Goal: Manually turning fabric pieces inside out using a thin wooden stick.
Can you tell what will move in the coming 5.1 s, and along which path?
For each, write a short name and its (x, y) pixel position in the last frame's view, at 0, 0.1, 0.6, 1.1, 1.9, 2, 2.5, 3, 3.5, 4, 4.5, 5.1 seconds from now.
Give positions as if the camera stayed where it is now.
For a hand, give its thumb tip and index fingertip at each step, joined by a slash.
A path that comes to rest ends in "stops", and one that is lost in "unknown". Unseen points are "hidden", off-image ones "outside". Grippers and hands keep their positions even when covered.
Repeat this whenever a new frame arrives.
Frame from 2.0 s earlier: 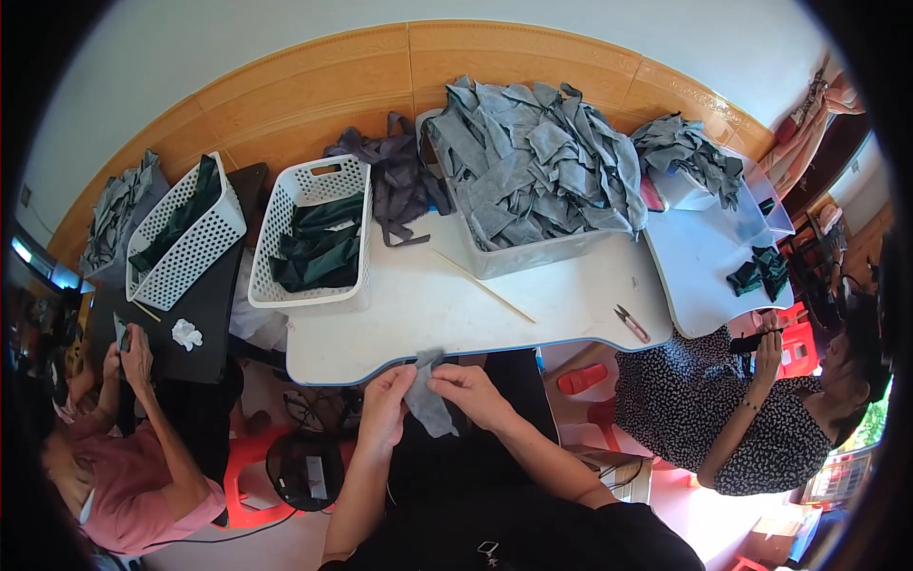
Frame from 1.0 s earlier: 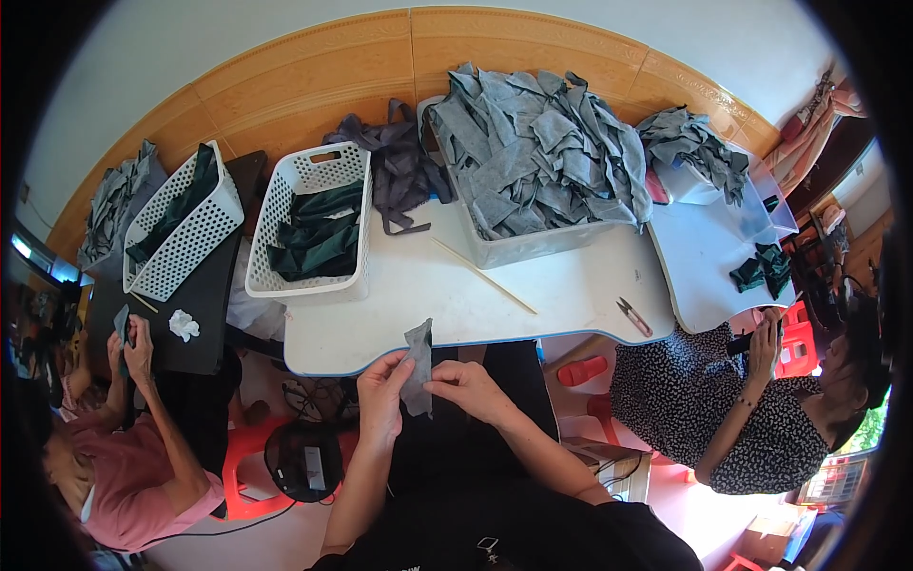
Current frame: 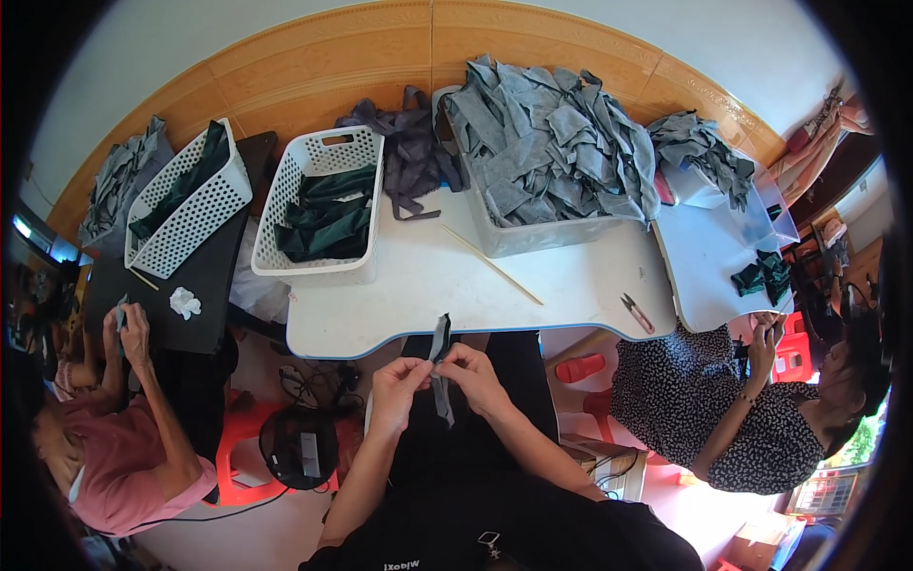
grey and dark green fabric sleeve: (439, 367) (439, 361) (430, 368) (443, 393) (448, 396) (452, 403) (450, 406) (457, 424) (464, 399) (453, 360) (449, 380) (447, 372)
left hand: (427, 366)/(430, 366) (435, 369)/(435, 369) (414, 358)/(418, 354) (444, 372)/(448, 370) (448, 378)/(456, 375) (455, 386)/(463, 386) (458, 392)/(469, 394) (448, 404)/(455, 400) (455, 408)/(444, 399) (445, 352)/(443, 350) (450, 362)/(450, 362) (457, 378)/(460, 359)
right hand: (436, 368)/(443, 370) (442, 364)/(444, 365) (437, 373)/(430, 367) (451, 372)/(440, 358) (452, 380)/(444, 363) (452, 384)/(447, 366) (450, 388)/(444, 377) (458, 407)/(449, 387) (465, 392)/(460, 376) (451, 360)/(454, 355) (460, 373)/(477, 388) (462, 370)/(463, 387)

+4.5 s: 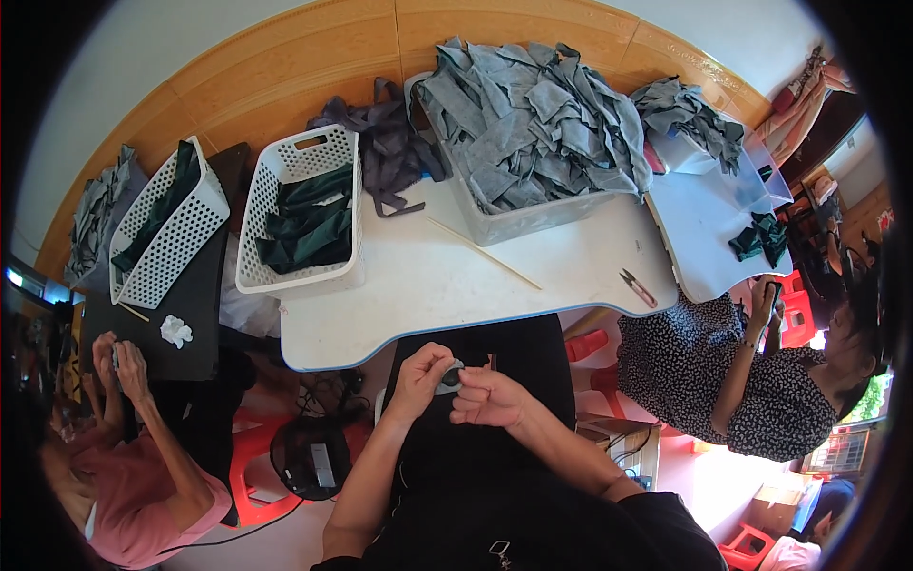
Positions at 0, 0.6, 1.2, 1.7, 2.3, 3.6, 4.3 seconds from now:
grey and dark green fabric sleeve: (449, 378) (446, 371) (453, 383) (460, 359) (451, 340) (449, 363) (458, 358)
left hand: (449, 359)/(449, 359) (458, 375)/(459, 355) (427, 362)/(431, 350) (403, 359)/(403, 348) (442, 364)/(441, 352) (451, 360)/(457, 357) (448, 348)/(465, 359)
right hand: (461, 369)/(479, 383) (461, 367)/(465, 384) (490, 342)/(443, 367) (509, 346)/(496, 310) (498, 325)/(492, 302) (464, 360)/(462, 349) (467, 361)/(457, 347)

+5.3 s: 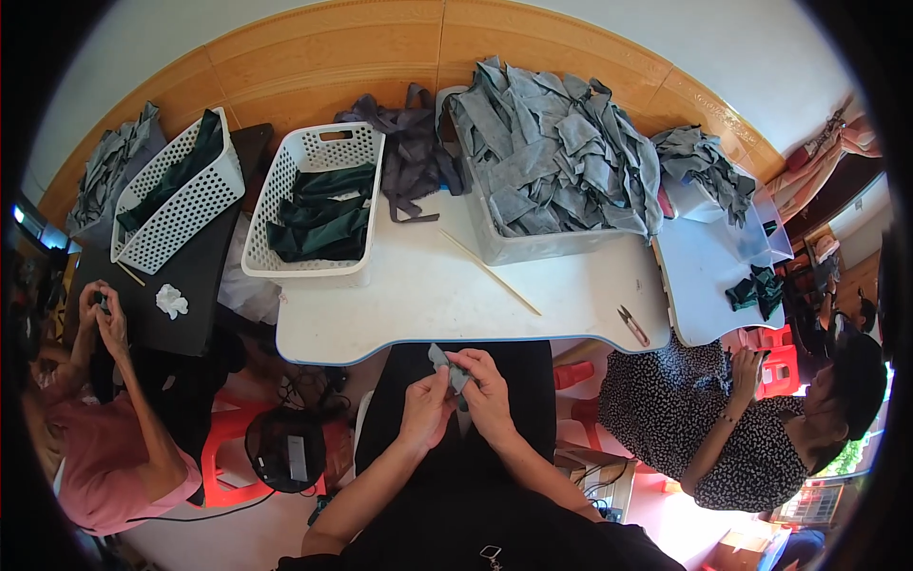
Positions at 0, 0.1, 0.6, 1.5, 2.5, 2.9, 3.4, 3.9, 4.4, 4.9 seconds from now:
grey and dark green fabric sleeve: (452, 374) (455, 377) (452, 372) (452, 376) (420, 404) (433, 385) (421, 378) (468, 266) stops
grey and dark green fabric sleeve: hidden hidden hidden hidden hidden hidden hidden hidden (636, 175) (585, 220)
left hand: (439, 368)/(457, 380) (447, 371)/(460, 382) (439, 365)/(447, 365) (452, 374)/(458, 372) (438, 371)/(435, 378) (418, 388)/(420, 371) (391, 358)/(394, 348) (422, 298)/(400, 259) (399, 392)/(398, 377) (477, 337)/(482, 324)
right hand: (459, 378)/(450, 363) (461, 375)/(450, 364) (457, 369)/(453, 361) (462, 375)/(452, 363) (419, 408)/(420, 417) (450, 370)/(435, 392) (443, 400)/(432, 389) (535, 268)/(536, 254) (638, 168)/(647, 172) (594, 238)/(592, 234)

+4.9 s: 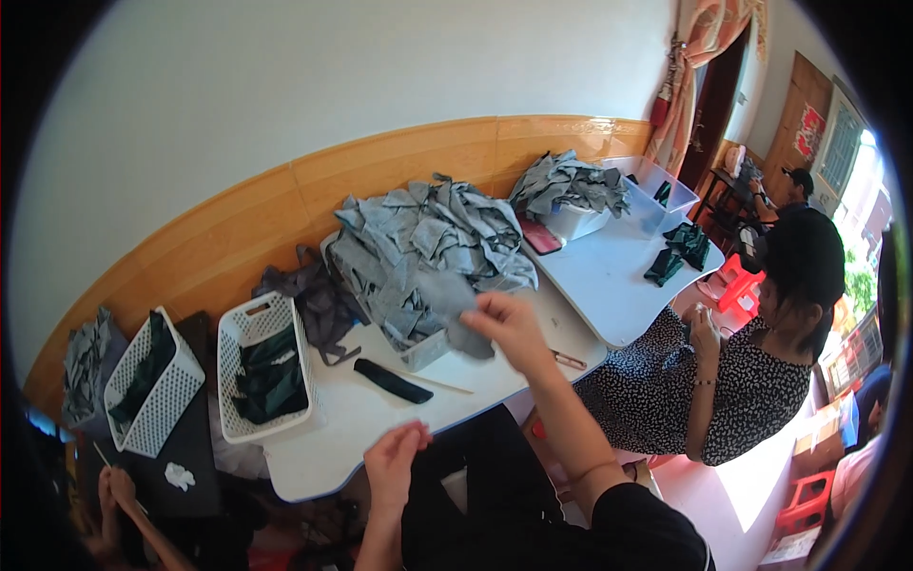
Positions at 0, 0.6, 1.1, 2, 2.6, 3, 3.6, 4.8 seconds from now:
grey and dark green fabric sleeve: (454, 310) (402, 440) (419, 457) (426, 452) (421, 457) (429, 460) (425, 453) (395, 479)
left hand: (415, 434)/(417, 422) (394, 436)/(398, 438) (409, 447)/(413, 451) (410, 452)/(409, 460) (429, 458)/(422, 447) (424, 455)/(434, 464) (418, 454)/(424, 469) (366, 472)/(365, 468)
right hand: (466, 321)/(465, 318) (409, 453)/(410, 427) (420, 454)/(423, 453) (429, 446)/(424, 438) (427, 456)/(420, 442) (431, 457)/(423, 446) (426, 459)/(426, 449) (415, 484)/(405, 457)

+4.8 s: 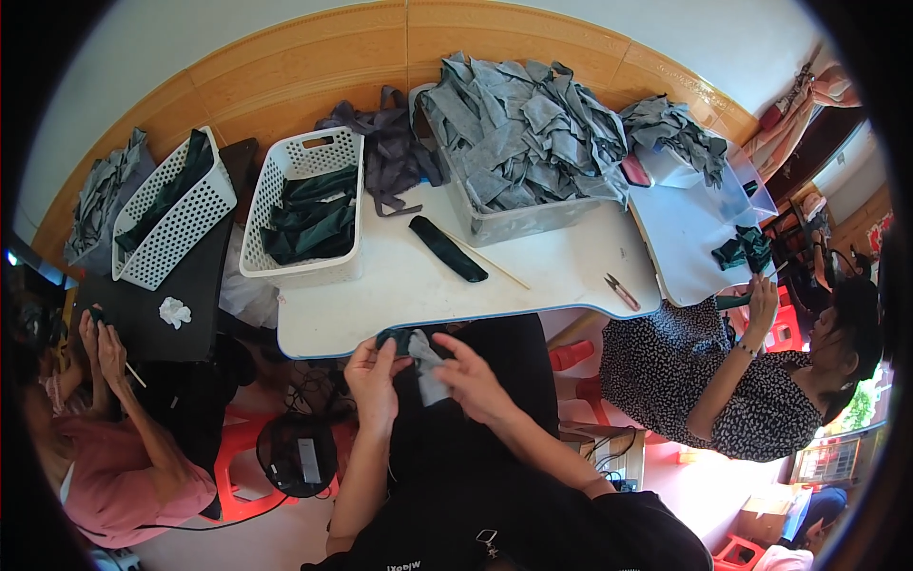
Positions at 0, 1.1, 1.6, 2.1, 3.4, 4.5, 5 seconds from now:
grey and dark green fabric sleeve: (418, 358) (416, 349) (417, 363) (434, 359) (430, 352) (448, 358) (452, 340)
left hand: (388, 342)/(389, 337) (414, 366)/(413, 356) (416, 380)/(416, 376) (440, 378)/(439, 375) (442, 348)/(445, 339) (442, 342)/(458, 348) (448, 350)/(457, 353)
right hand: (439, 369)/(435, 337) (417, 367)/(427, 348) (424, 385)/(428, 367) (448, 376)/(445, 359) (445, 349)/(440, 333) (457, 353)/(452, 335) (459, 342)/(459, 323)

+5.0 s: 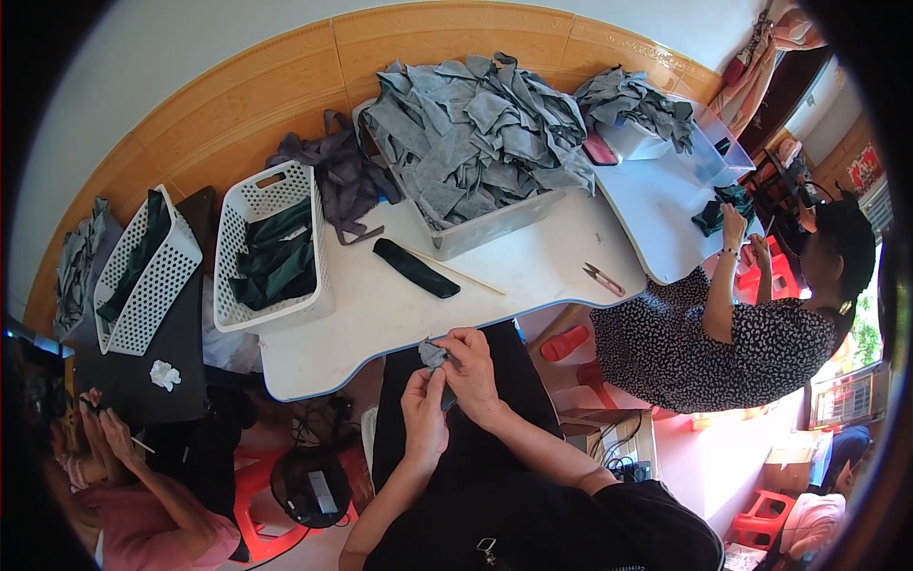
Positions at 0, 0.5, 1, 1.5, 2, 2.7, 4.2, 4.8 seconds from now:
grey and dark green fabric sleeve: (435, 358) (430, 382) (428, 387) (435, 351) (398, 282) stops
grey fabric sleeve: hidden hidden hidden hidden hidden (621, 105) (434, 343) (437, 361)
left hand: (431, 371)/(442, 372) (423, 369)/(432, 376) (414, 388)/(407, 373) (383, 347)/(379, 341) (398, 327)/(367, 293) (418, 391)/(416, 379) (416, 364)/(413, 357) (416, 367)/(421, 367)
right hand: (442, 361)/(438, 342) (431, 381)/(430, 394) (461, 373)/(444, 391) (483, 360)/(475, 352) (559, 162)/(555, 151) (634, 98)/(625, 98) (430, 358)/(432, 360) (433, 372)/(442, 375)

